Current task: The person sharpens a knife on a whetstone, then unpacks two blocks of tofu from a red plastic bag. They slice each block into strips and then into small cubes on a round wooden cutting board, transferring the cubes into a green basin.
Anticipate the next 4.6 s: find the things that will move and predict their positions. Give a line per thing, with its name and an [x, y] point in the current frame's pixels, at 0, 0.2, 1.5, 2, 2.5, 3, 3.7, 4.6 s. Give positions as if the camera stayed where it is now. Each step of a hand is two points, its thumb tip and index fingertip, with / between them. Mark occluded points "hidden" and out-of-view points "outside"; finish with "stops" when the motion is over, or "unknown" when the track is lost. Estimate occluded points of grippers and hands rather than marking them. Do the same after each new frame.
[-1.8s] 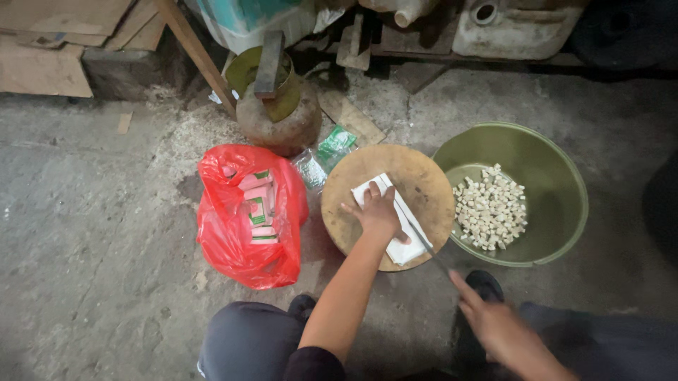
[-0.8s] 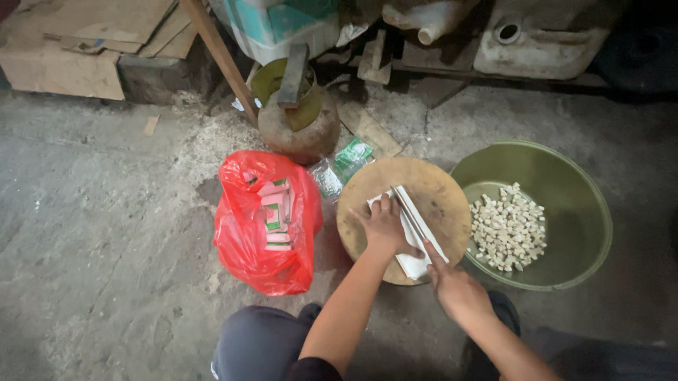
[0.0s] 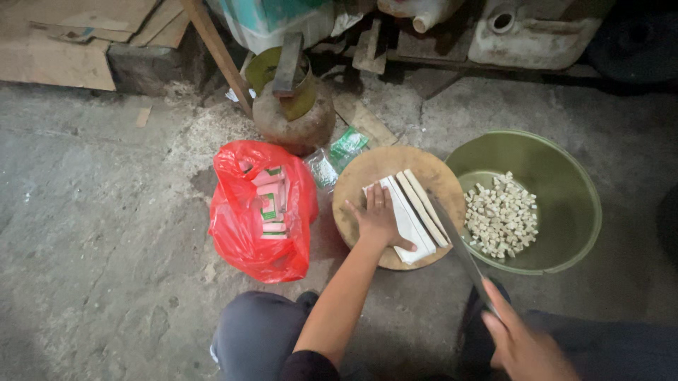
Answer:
large kitchen knife: [471, 271] [427, 227] [433, 242] [402, 228] [474, 332] [404, 231] [427, 269] [509, 267]
left hand: [414, 252]/[381, 186] [413, 253]/[379, 187] [409, 256]/[376, 189] [405, 253]/[378, 187] [409, 257]/[378, 190] [404, 252]/[370, 191] [403, 252]/[369, 191] [411, 215]/[444, 207]
right hand: [483, 311]/[485, 275] [435, 268]/[436, 237] [448, 283]/[446, 249] [411, 251]/[407, 223] [497, 353]/[491, 311] [414, 263]/[413, 232] [447, 313]/[442, 276] [523, 323]/[533, 292]

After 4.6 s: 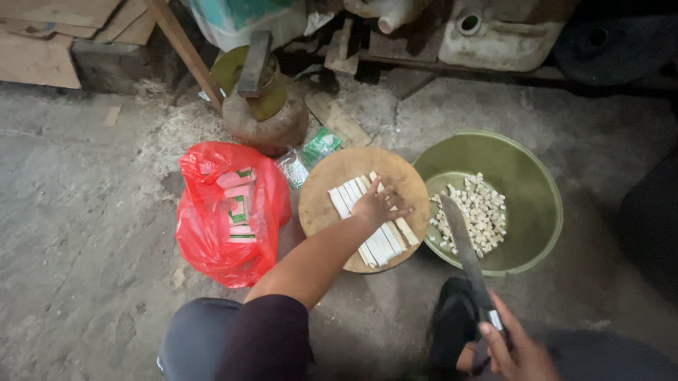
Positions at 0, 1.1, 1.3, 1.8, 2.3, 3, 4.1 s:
large kitchen knife: [472, 270] [407, 221] [405, 221] [402, 212] [402, 208] [395, 210] [439, 205]
white tofu block: [373, 220] [361, 221] stops
left hand: [382, 218]/[414, 211] [379, 243]/[350, 198] [381, 239]/[362, 190] [384, 235]/[377, 200] [387, 238]/[385, 208] [387, 234]/[387, 206] [388, 232]/[385, 211]
right hand: [483, 325]/[495, 295] [416, 251]/[422, 228] [415, 254]/[417, 231] [413, 239]/[413, 217] [411, 244]/[410, 218] [403, 245]/[403, 220] [439, 222]/[445, 202]

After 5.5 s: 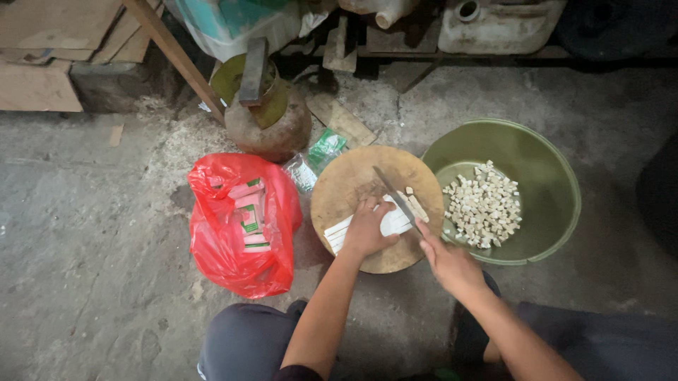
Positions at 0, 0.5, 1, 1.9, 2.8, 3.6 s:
large kitchen knife: [409, 214] [401, 209] [403, 220] [402, 220] [396, 224] [390, 223]
left hand: [396, 238]/[393, 208] [395, 240]/[389, 210] [394, 236]/[391, 208] [394, 238]/[388, 211] [388, 241]/[384, 214] [382, 240]/[379, 216]
right hand: [422, 247]/[419, 220] [416, 241]/[413, 219] [420, 260]/[419, 231] [409, 260]/[408, 231] [405, 256]/[404, 228] [400, 260]/[399, 233]

